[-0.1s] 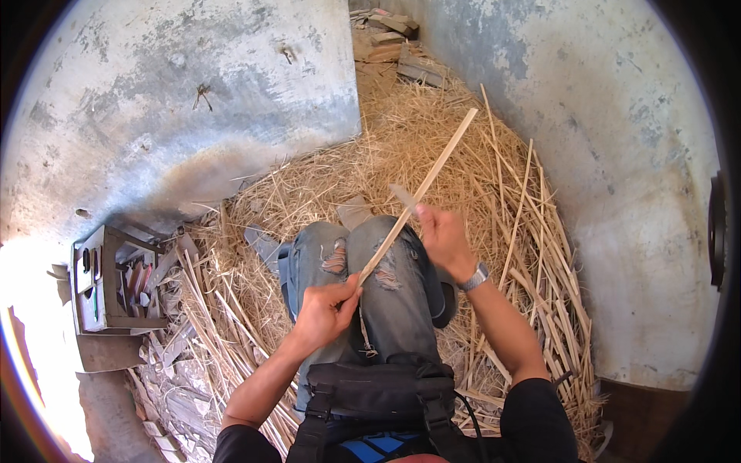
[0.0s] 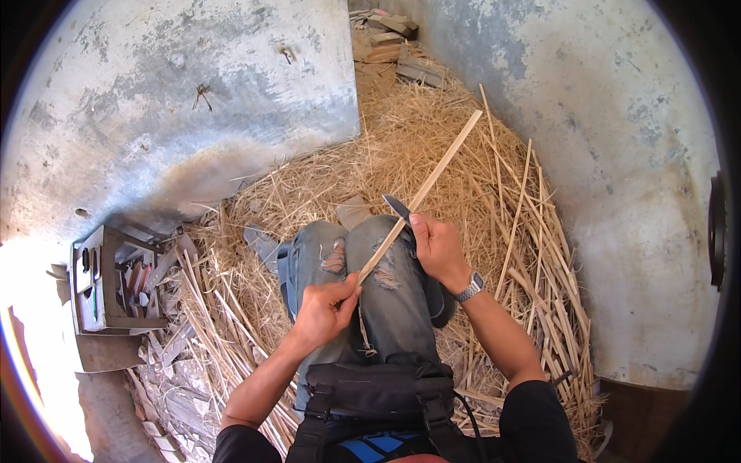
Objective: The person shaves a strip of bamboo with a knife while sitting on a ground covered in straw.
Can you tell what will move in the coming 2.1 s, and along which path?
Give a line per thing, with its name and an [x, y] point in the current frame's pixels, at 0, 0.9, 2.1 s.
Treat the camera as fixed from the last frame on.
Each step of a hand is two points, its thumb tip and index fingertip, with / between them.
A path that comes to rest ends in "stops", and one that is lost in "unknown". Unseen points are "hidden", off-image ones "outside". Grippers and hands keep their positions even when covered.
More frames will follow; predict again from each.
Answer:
long thin bamboo strip: [420, 196] [432, 178] [441, 188]
small steel knife: [401, 210] [397, 244] [458, 153]
left hand: [358, 289]/[360, 279] [365, 276]/[367, 269] [363, 286]/[370, 263]
right hand: [416, 218]/[414, 225] [402, 253]/[409, 263] [463, 169]/[463, 183]

